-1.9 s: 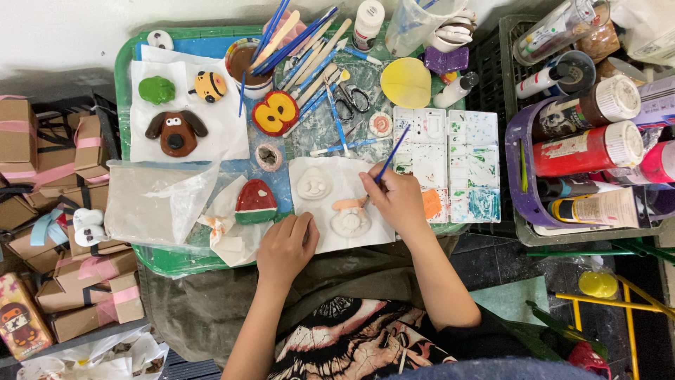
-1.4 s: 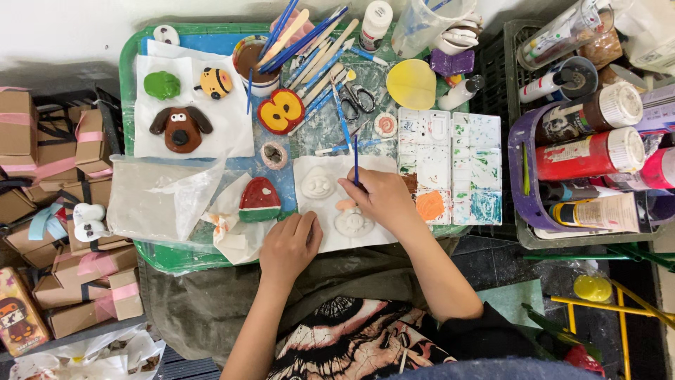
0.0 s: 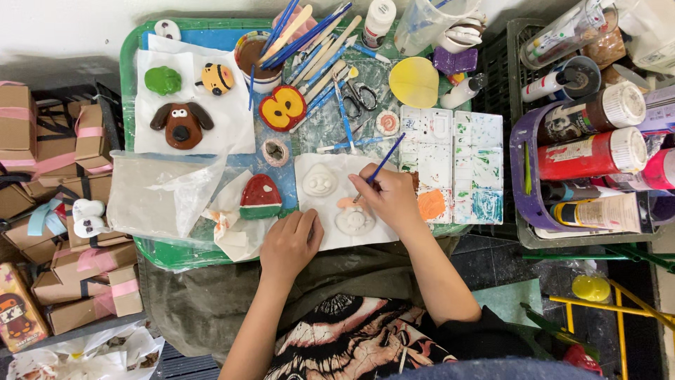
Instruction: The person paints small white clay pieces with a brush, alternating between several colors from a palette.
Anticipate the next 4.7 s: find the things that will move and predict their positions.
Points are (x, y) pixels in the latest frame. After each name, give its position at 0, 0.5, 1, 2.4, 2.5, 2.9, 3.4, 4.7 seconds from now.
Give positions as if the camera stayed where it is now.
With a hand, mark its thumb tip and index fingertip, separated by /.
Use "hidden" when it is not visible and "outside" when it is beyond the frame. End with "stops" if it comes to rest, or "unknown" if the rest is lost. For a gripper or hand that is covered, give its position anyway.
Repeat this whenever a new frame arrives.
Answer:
blue-handled paintbrush: (379, 169) (412, 165) (429, 186) (418, 217) (421, 213) (412, 216) (475, 206) (431, 229)
right hand: (352, 177)/(364, 184) (383, 166)/(388, 170) (399, 185)/(397, 186) (392, 201)/(393, 201) (395, 198)/(394, 198) (389, 200)/(390, 199) (448, 190)/(444, 191) (401, 221)/(403, 221)

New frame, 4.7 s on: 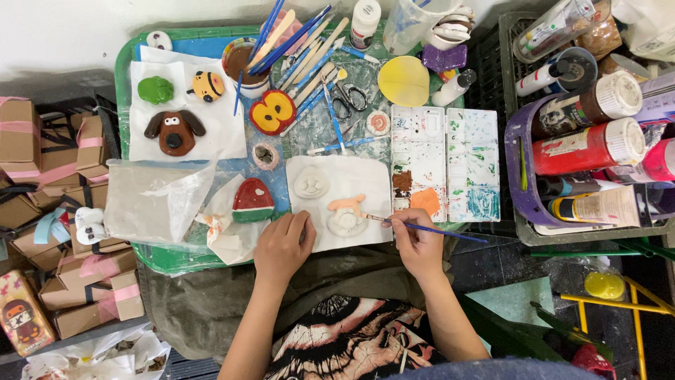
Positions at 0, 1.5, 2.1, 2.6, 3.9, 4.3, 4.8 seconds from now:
blue-handled paintbrush: (426, 228) (419, 214) (414, 197) (413, 191) (417, 205) (418, 206) (435, 205)
right hand: (396, 220)/(398, 220) (393, 212)/(391, 212) (386, 202)/(385, 203) (386, 199)/(386, 202) (388, 210)/(387, 209) (389, 210)/(388, 211) (405, 206)/(405, 207)

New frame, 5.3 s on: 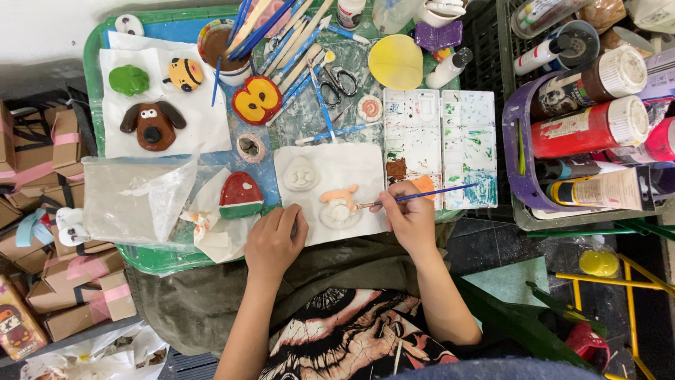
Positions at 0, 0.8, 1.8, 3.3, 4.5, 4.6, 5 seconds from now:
blue-handled paintbrush: (416, 196) (413, 200) (413, 201) (418, 205) (419, 224) (425, 217) (424, 214)
left hand: (296, 211)/(294, 210) (296, 211)/(294, 209) (296, 211)/(294, 210) (295, 211)/(292, 208) (318, 220)/(294, 208) stops
right hand: (384, 195)/(386, 199) (383, 198)/(385, 202) (381, 198)/(383, 203) (389, 199)/(391, 206) (389, 221)/(388, 218) (394, 214)/(392, 212) (391, 212)/(388, 211)

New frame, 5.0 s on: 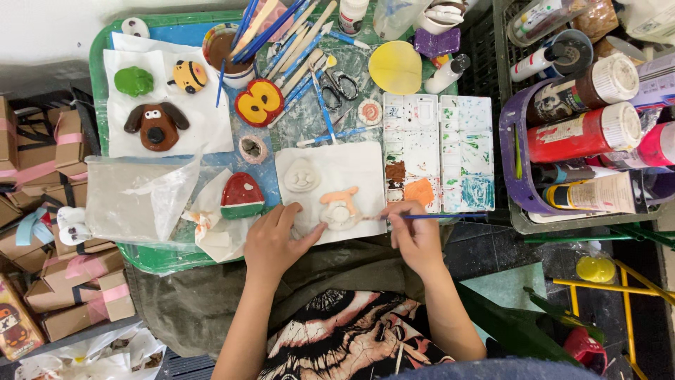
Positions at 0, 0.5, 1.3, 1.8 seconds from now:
blue-handled paintbrush: (424, 216) (463, 222) (470, 220) (423, 229)
right hand: (392, 215)/(389, 214) (437, 211)/(430, 209) (437, 207)/(427, 206) (390, 227)/(393, 225)

